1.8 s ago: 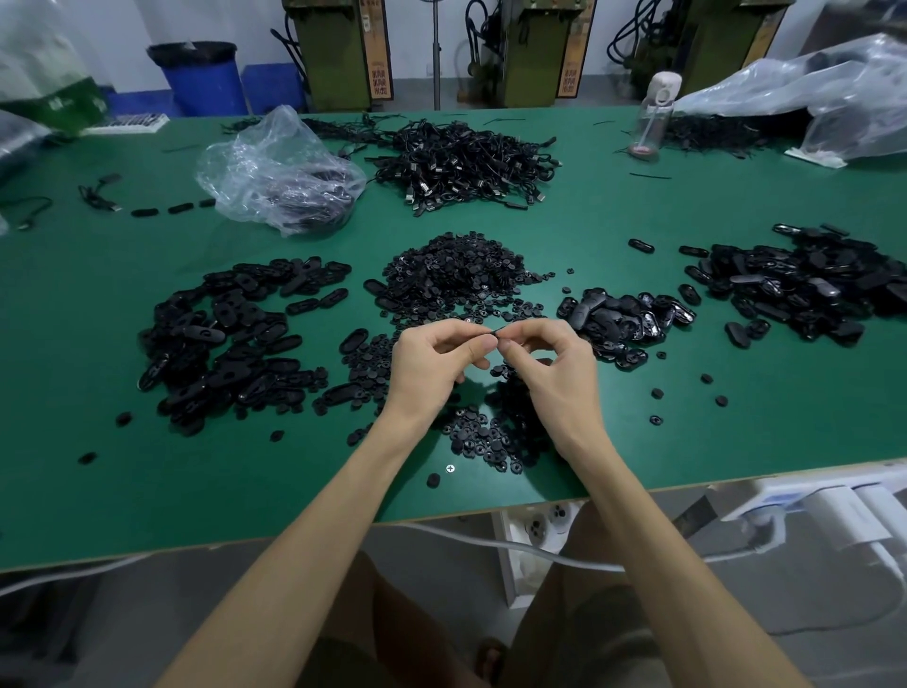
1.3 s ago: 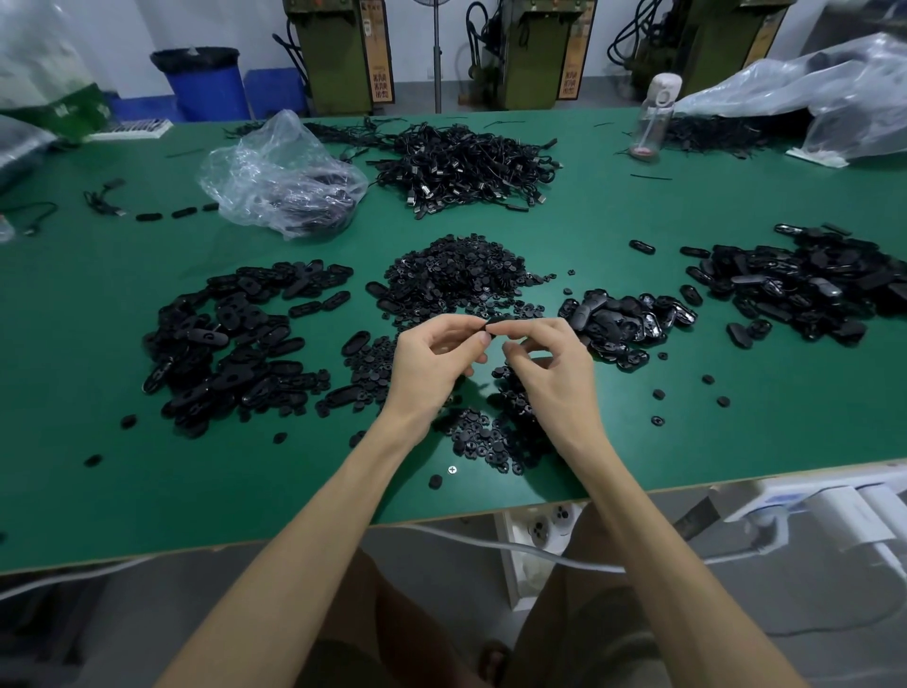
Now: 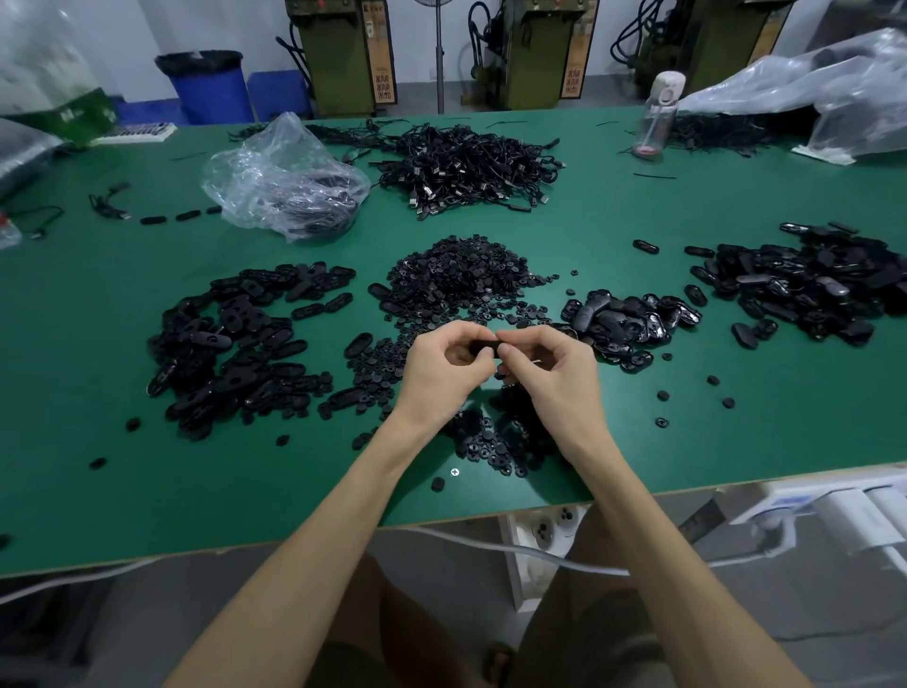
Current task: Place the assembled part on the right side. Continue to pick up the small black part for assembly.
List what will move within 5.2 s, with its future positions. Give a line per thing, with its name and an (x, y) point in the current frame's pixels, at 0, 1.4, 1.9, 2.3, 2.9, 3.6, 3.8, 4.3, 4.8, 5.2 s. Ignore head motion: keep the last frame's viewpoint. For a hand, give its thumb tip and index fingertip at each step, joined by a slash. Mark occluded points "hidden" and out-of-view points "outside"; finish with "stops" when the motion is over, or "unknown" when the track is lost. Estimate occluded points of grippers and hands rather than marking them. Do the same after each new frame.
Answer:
black oval plastic shell: (485, 348) (598, 316) hidden hidden hidden hidden hidden hidden hidden hidden
black oval plastic shell: hidden hidden hidden hidden hidden (443, 345) (463, 351) (455, 351) (452, 335) (471, 342)
left hand: (488, 355)/(496, 342) (246, 367)/(227, 373) (244, 371)/(241, 372) (248, 355)/(232, 342) (372, 328)/(381, 332) (477, 350)/(463, 355) (500, 348)/(494, 363) (487, 338)/(491, 352) (449, 347)/(457, 319) (476, 357)/(480, 324)
right hand: (504, 350)/(498, 339) (575, 326)/(598, 311) (511, 343)/(515, 310) (475, 375)/(485, 350) (493, 357)/(490, 351) (489, 362)/(483, 348) (492, 363)/(487, 340) (490, 352)/(493, 349) (503, 342)/(497, 340) (508, 340)/(503, 340)

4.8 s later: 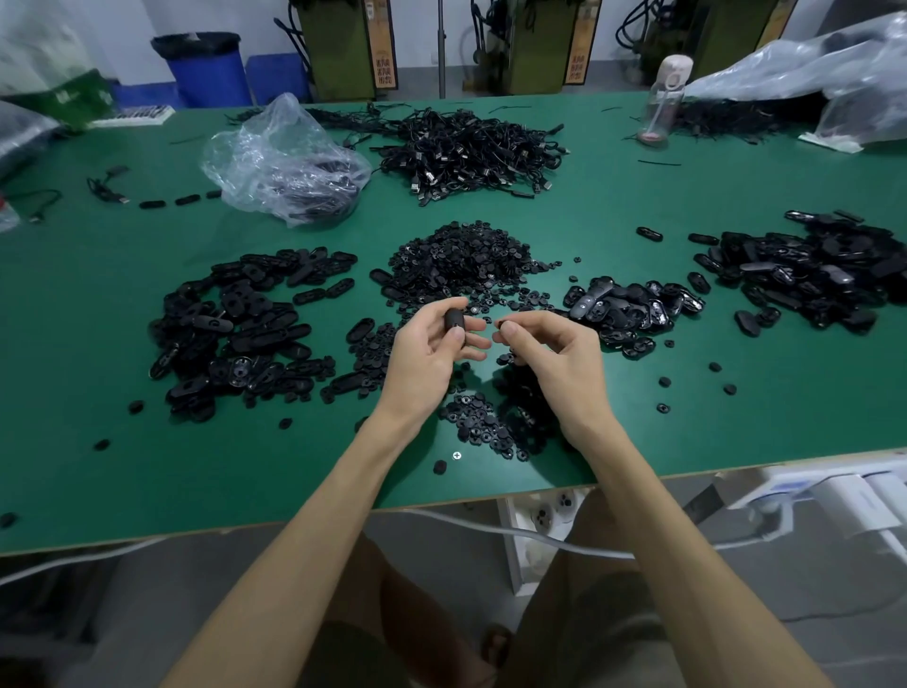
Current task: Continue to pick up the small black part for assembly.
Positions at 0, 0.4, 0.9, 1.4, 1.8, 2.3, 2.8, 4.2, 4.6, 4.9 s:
black oval plastic shell: (455, 321) (474, 328) (482, 340) (474, 333) (475, 338) (479, 337) (481, 332) (485, 340) stops
small round black button: (500, 323) (505, 322) (495, 335) (508, 326) (506, 322) (500, 327) (526, 326) hidden hidden hidden
left hand: (451, 332)/(460, 304) (478, 342)/(483, 309) (482, 345)/(494, 319) (481, 346)/(477, 316) (479, 353)/(480, 316) (470, 351)/(496, 319) (472, 345)/(476, 316) (472, 345)/(476, 328) (473, 342)/(480, 329) (481, 350)/(485, 332)
right hand: (506, 327)/(500, 325) (511, 325)/(506, 325) (497, 337)/(492, 341) (505, 334)/(504, 330) (503, 336)/(504, 330) (504, 333)/(501, 330) (528, 335)/(532, 337) (501, 341)/(497, 327) (502, 339)/(503, 335) (503, 342)/(503, 337)

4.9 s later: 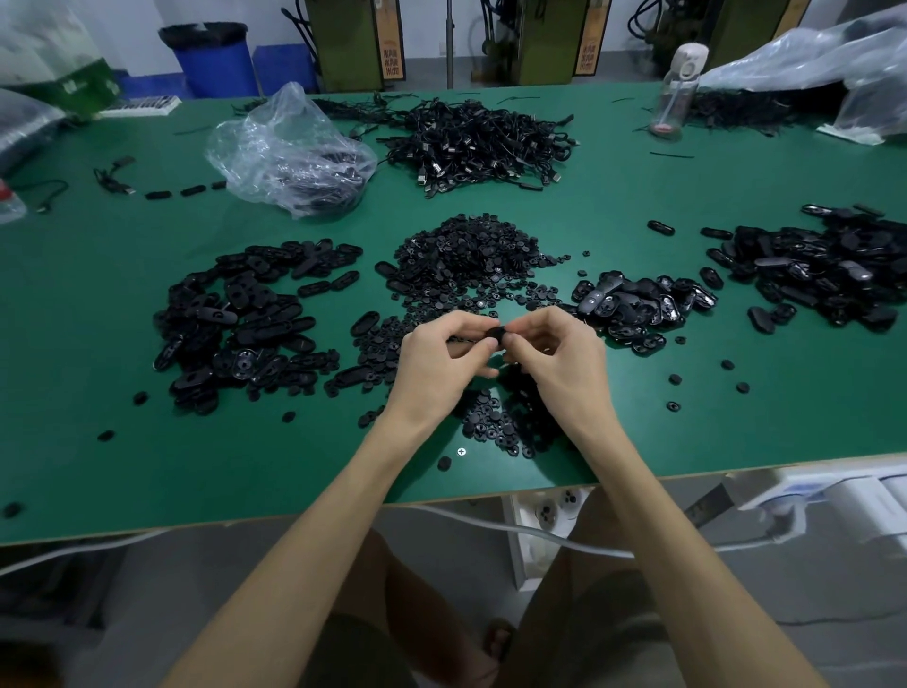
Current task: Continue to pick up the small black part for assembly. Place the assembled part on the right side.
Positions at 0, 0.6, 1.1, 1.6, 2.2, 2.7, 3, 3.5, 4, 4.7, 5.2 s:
black oval plastic shell: (495, 335) (496, 334) (496, 333) (485, 328) (484, 338) (482, 338) (485, 333) (552, 317) hidden hidden hidden
black oval plastic shell: hidden hidden hidden hidden hidden hidden hidden hidden hidden (423, 321) (316, 291)
left hand: (487, 345)/(491, 326) (491, 348)/(487, 335) (492, 346)/(485, 335) (484, 336)/(479, 325) (487, 347)/(488, 334) (483, 347)/(487, 334) (483, 340)/(484, 330) (478, 327)/(493, 306) (288, 315)/(282, 306) (411, 330)/(423, 310) (310, 292)/(309, 283)
right hand: (510, 337)/(509, 332) (511, 334)/(510, 332) (510, 334)/(509, 333) (518, 344)/(484, 316) (503, 335)/(501, 328) (499, 339)/(499, 331) (501, 339)/(500, 326) (579, 306)/(576, 310) (609, 302)/(643, 304) (480, 352)/(486, 326) (481, 350)/(485, 327)

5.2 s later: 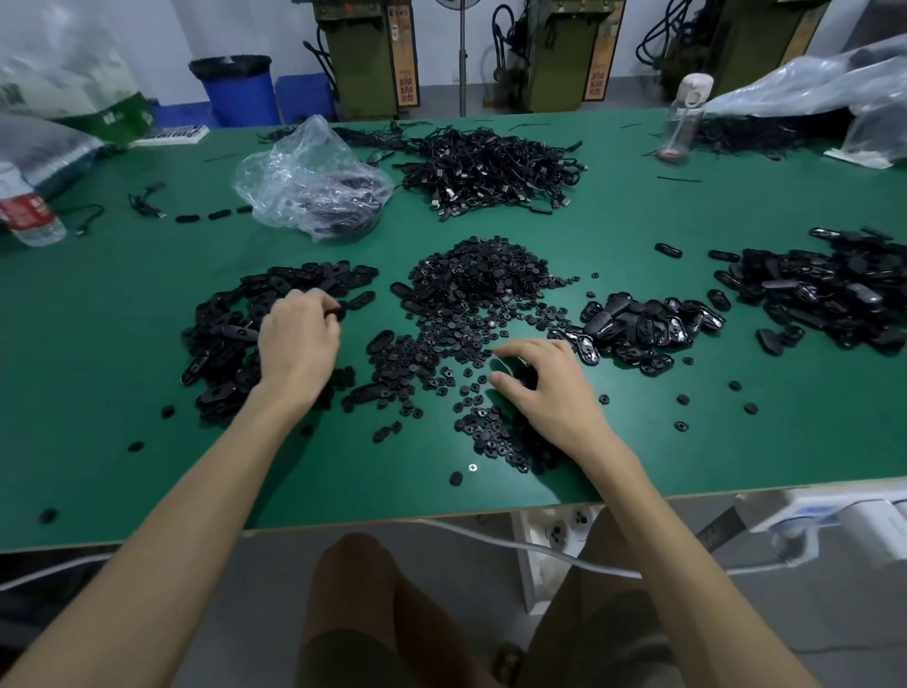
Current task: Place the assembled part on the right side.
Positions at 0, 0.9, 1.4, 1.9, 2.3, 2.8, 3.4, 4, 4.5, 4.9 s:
black oval plastic shell: hidden hidden hidden (440, 314) (451, 328) (445, 327) (456, 327) (463, 325) (464, 322) (459, 315)
left hand: (329, 312)/(328, 303) (295, 305)/(274, 295) (327, 298)/(324, 288) (435, 314)/(441, 302) (451, 330)/(450, 319) (448, 326)/(452, 315) (456, 329)/(460, 319) (455, 333)/(460, 320) (455, 336)/(460, 313) (454, 328)/(460, 323)
right hand: (492, 368)/(496, 346) (501, 361)/(501, 347) (501, 363)/(501, 348) (491, 362)/(498, 346) (492, 349)/(491, 337) (470, 340)/(472, 335) (497, 319)/(486, 310) (488, 325)/(486, 313) (495, 320)/(483, 315) (489, 324)/(492, 321)

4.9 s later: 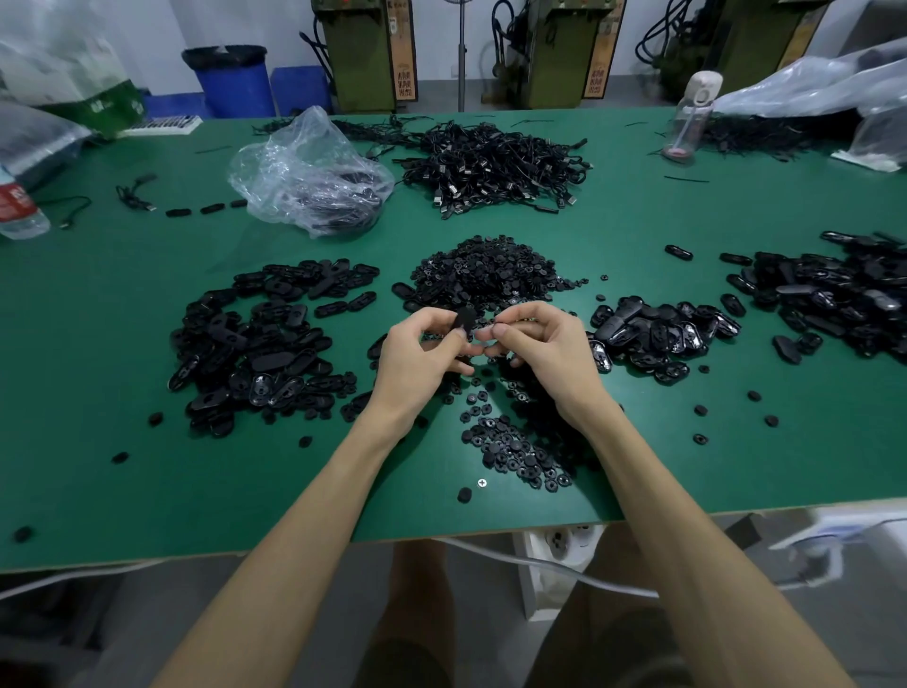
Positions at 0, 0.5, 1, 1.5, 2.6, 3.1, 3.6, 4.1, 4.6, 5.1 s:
black oval plastic shell: (466, 319) (463, 325) (475, 331) (469, 328) (476, 331) (477, 329) (485, 334) (475, 335) (474, 337) (481, 331)
left hand: (461, 333)/(467, 327) (465, 329)/(455, 327) (468, 326)/(463, 330) (455, 326)/(461, 318) (478, 343)/(475, 333) (472, 340)/(472, 333) (468, 340)/(475, 341) (474, 340)/(474, 342) (473, 346)/(473, 344) (482, 335)/(484, 330)
right hand: (498, 329)/(500, 326) (492, 331)/(491, 328) (490, 332)/(492, 329) (493, 330)/(497, 326) (485, 340)/(491, 338) (483, 340)/(490, 341) (478, 343)/(492, 337) (490, 339)/(488, 332) (486, 343)/(486, 334) (496, 338)/(495, 329)

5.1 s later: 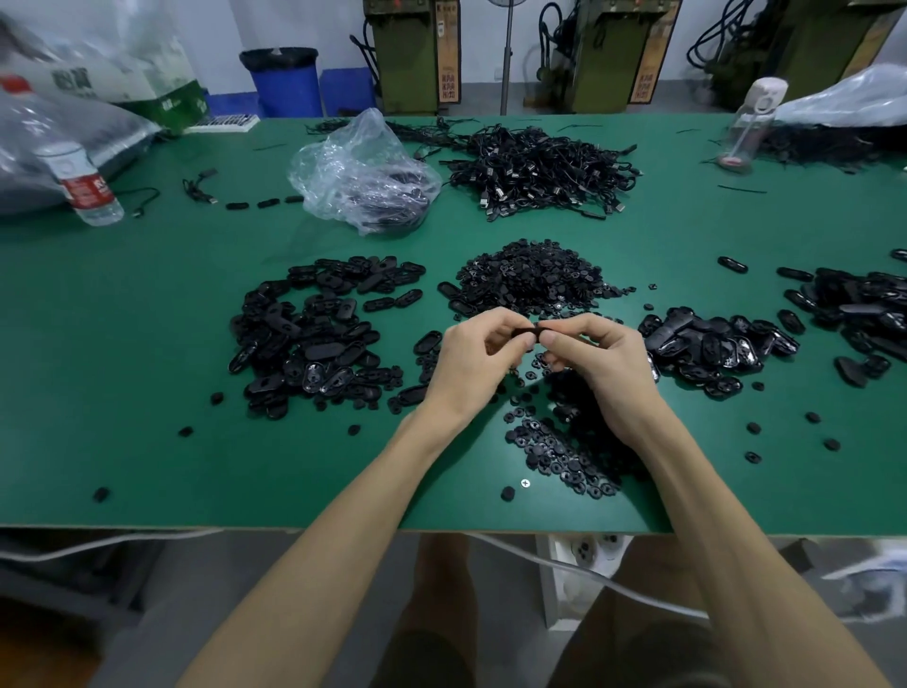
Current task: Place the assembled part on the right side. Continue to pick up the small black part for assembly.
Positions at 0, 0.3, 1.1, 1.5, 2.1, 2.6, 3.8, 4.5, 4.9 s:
black oval plastic shell: (529, 333) (607, 294) hidden hidden hidden hidden hidden hidden hidden
black oval plastic shell: hidden hidden hidden hidden (494, 323) (514, 337) (521, 338) (526, 344) (528, 347)
small round black button: hidden hidden hidden hidden (514, 357) (543, 336) (533, 337) hidden hidden
left hand: (530, 338)/(531, 333) (513, 307)/(525, 301) (274, 328)/(275, 310) (312, 306)/(309, 299) (488, 323)/(494, 316) (503, 334)/(511, 322) (514, 348)/(520, 330) (528, 356)/(528, 333) (530, 361)/(533, 338)
right hand: (544, 341)/(543, 333) (608, 308)/(606, 306) (652, 312)/(706, 297) (540, 344)/(548, 313) (525, 359)/(522, 359) (548, 336)/(546, 336) (543, 344)/(539, 330) (538, 351)/(541, 340) (534, 353)/(544, 348)

